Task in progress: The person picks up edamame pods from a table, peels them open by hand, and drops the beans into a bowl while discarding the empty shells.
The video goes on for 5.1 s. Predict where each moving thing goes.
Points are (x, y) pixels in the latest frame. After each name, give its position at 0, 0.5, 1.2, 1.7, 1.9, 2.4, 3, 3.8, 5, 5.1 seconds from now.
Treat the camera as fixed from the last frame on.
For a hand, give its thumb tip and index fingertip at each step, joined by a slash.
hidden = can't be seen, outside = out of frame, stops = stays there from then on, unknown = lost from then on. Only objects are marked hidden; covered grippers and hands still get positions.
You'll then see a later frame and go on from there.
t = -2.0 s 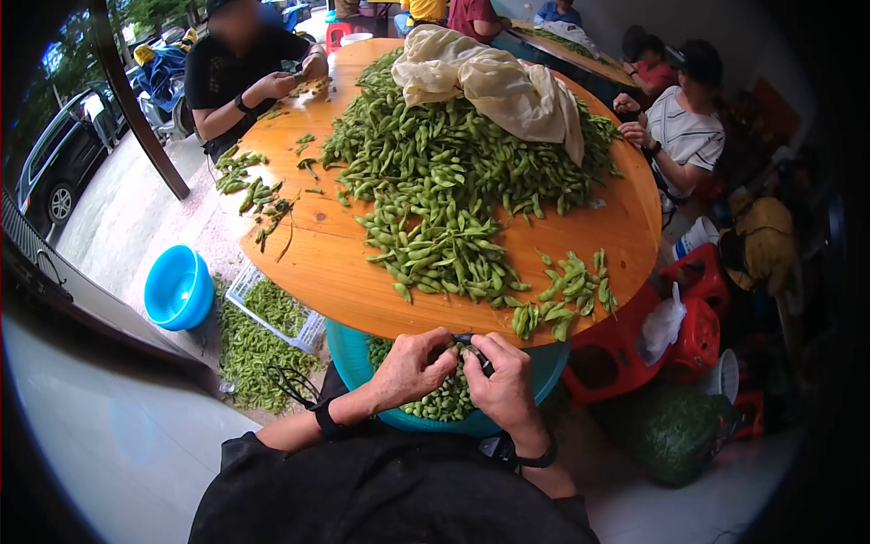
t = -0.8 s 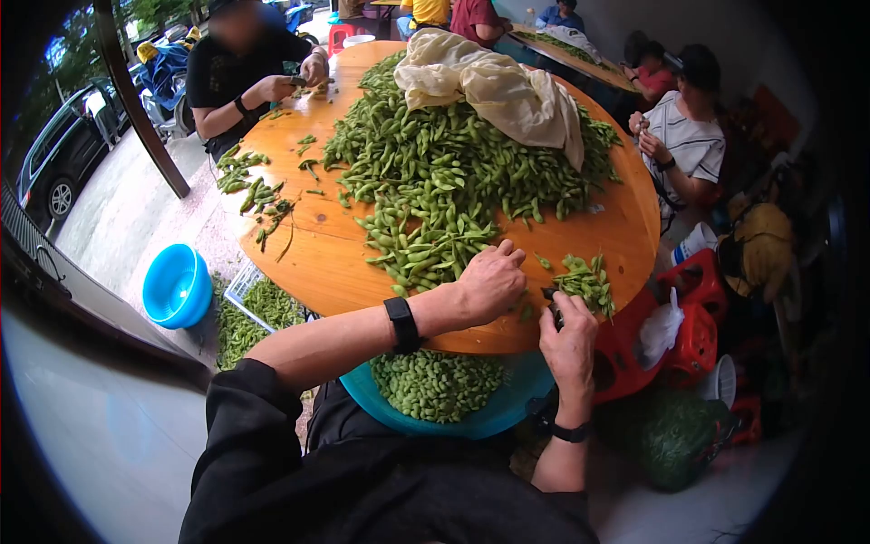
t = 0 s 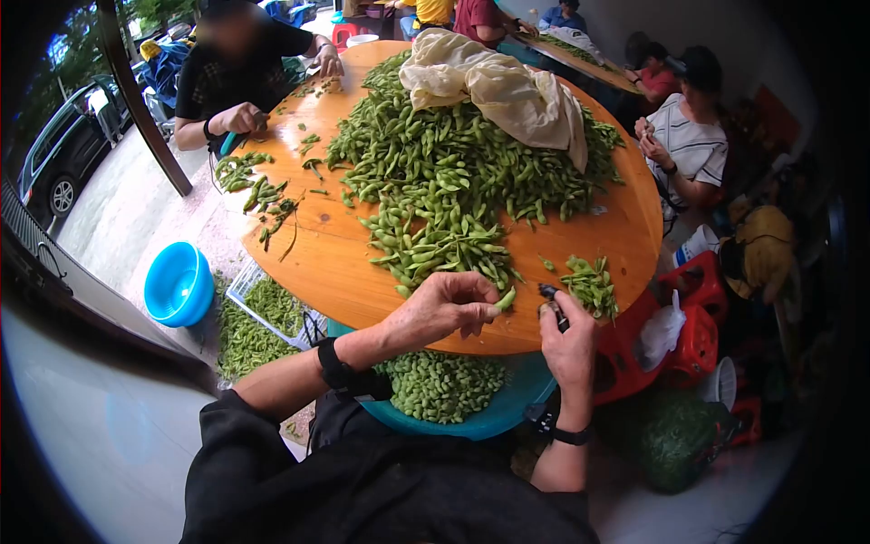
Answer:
small black pod cutter: (555, 305) (507, 331) (490, 344) (495, 361) (495, 361) (486, 351) (476, 339) (502, 340) (475, 343) (474, 343)
green edamame pod: (504, 301) (489, 325) (485, 345) (467, 360) (466, 366) (470, 340) (461, 333) (472, 333) (450, 342) (453, 340)
left hand: (497, 309)/(494, 311) (484, 335)/(474, 332) (471, 351)/(476, 333) (473, 343)/(468, 346) (472, 343)/(472, 347) (461, 337)/(472, 336) (461, 348)/(465, 346) (456, 334)/(467, 346) (452, 337)/(452, 338) (453, 336)/(456, 338)
right hand: (548, 309)/(552, 293) (500, 335)/(488, 324) (499, 347)/(485, 342) (479, 363)/(475, 356) (475, 368)/(469, 370) (480, 348)/(478, 335) (473, 346)/(475, 333) (483, 342)/(474, 336) (462, 357)/(467, 337) (467, 354)/(471, 331)

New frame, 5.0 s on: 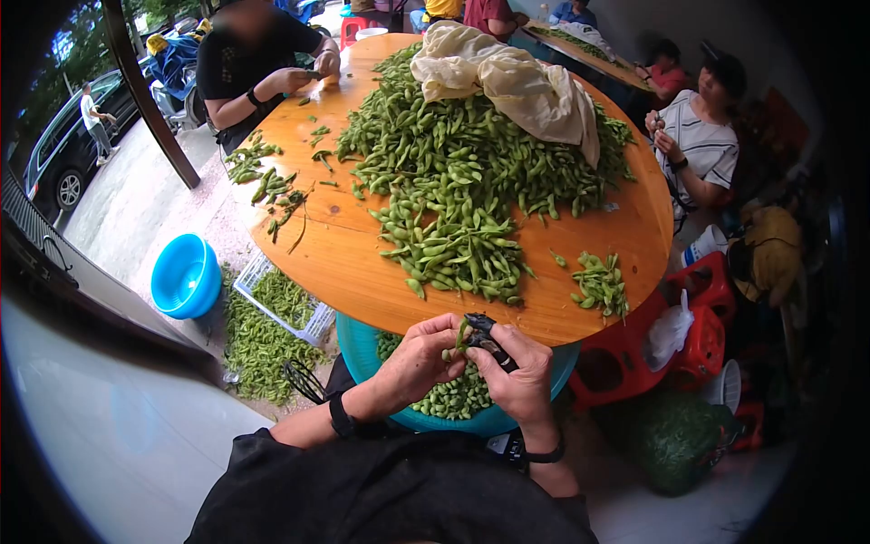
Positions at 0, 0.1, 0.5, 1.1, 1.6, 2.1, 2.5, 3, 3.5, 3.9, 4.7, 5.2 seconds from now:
small black pod cutter: (487, 339) (486, 339) (512, 329) (587, 310) (555, 309) (526, 314) (516, 324) (495, 341) (576, 323) (570, 327) (525, 334) (513, 335)
green edamame pod: (461, 337) (464, 336) (484, 318) hidden hidden hidden hidden hidden hidden hidden hidden hidden
green edamame pod: hidden hidden hidden hidden (538, 293) (517, 311) (509, 326) (485, 328) (570, 307) hidden hidden hidden
green edamame pod: hidden hidden hidden hidden hidden hidden hidden hidden hidden hidden (522, 317) (503, 327)
left hand: (463, 332)/(463, 334) (464, 331)/(467, 334) (478, 353)/(480, 349) (513, 308)/(518, 303) (538, 292)/(529, 294) (510, 314)/(504, 308) (510, 323)/(503, 318) (474, 335)/(489, 309) (505, 352)/(513, 340) (517, 294)/(525, 270) (510, 323)/(511, 318) (495, 336)/(488, 324)
right hand: (473, 353)/(479, 333) (478, 350)/(482, 326) (503, 331)/(510, 313) (582, 313)/(590, 298) (547, 315)/(540, 301) (523, 321)/(511, 310) (513, 333)/(501, 324) (492, 344)/(493, 329) (574, 328)/(578, 311) (569, 328)/(571, 313) (522, 332)/(512, 327) (506, 339)/(497, 334)

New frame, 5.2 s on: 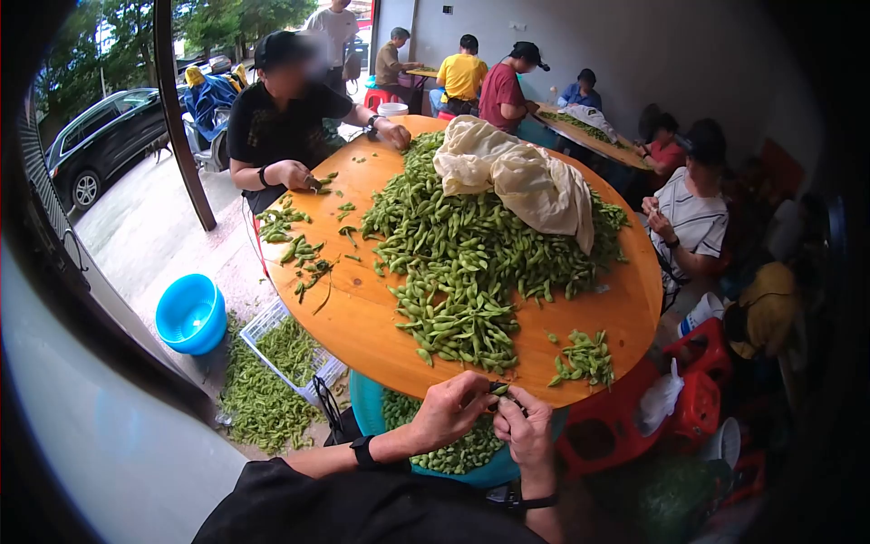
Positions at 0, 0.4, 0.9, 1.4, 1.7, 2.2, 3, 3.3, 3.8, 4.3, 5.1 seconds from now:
small black pod cutter: (507, 397) (498, 410) (492, 414) (482, 390) (485, 395) (498, 403) (494, 403) (496, 396) (491, 406) (495, 405) (579, 389)
green edamame pod: (499, 390) (490, 403) (477, 404) (472, 390) (473, 392) (479, 402) (477, 402) (485, 402) (475, 407) (477, 407) hidden
left hand: (492, 397)/(486, 387) (485, 406)/(483, 401) (476, 413)/(479, 399) (472, 416)/(473, 405) (471, 396)/(475, 399) (471, 401)/(469, 419) (476, 407)/(469, 424) (476, 404)/(473, 419) (470, 410)/(474, 414) (468, 415)/(474, 421) (415, 368)/(429, 359)
right hand: (501, 400)/(493, 395) (491, 413)/(484, 410) (481, 420)/(480, 412) (481, 402)/(482, 389) (487, 401)/(486, 391) (490, 403)/(480, 397) (484, 407)/(480, 401) (494, 403)/(491, 396) (482, 406)/(481, 397) (485, 409)/(482, 400) (575, 389)/(582, 376)

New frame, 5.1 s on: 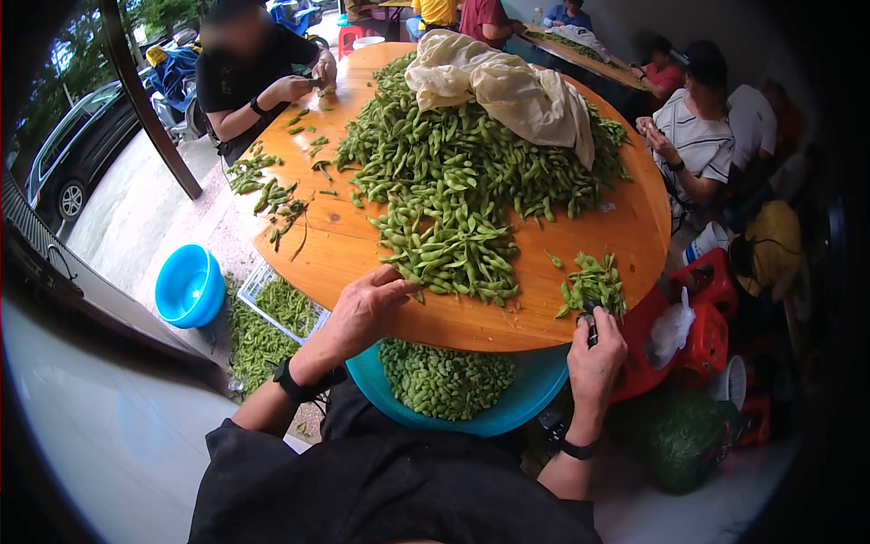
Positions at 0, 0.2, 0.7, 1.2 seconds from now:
small black pod cutter: (590, 322) (557, 322) (493, 336) (491, 343)
green edamame pod: (417, 292) (434, 303) (481, 333) (480, 346)
left hand: (403, 308)/(418, 296) (408, 292)/(421, 280) (471, 341)/(465, 334) (467, 343)/(473, 331)
right hand: (586, 323)/(593, 308) (554, 324)/(557, 310) (491, 343)/(479, 330) (490, 352)/(476, 345)

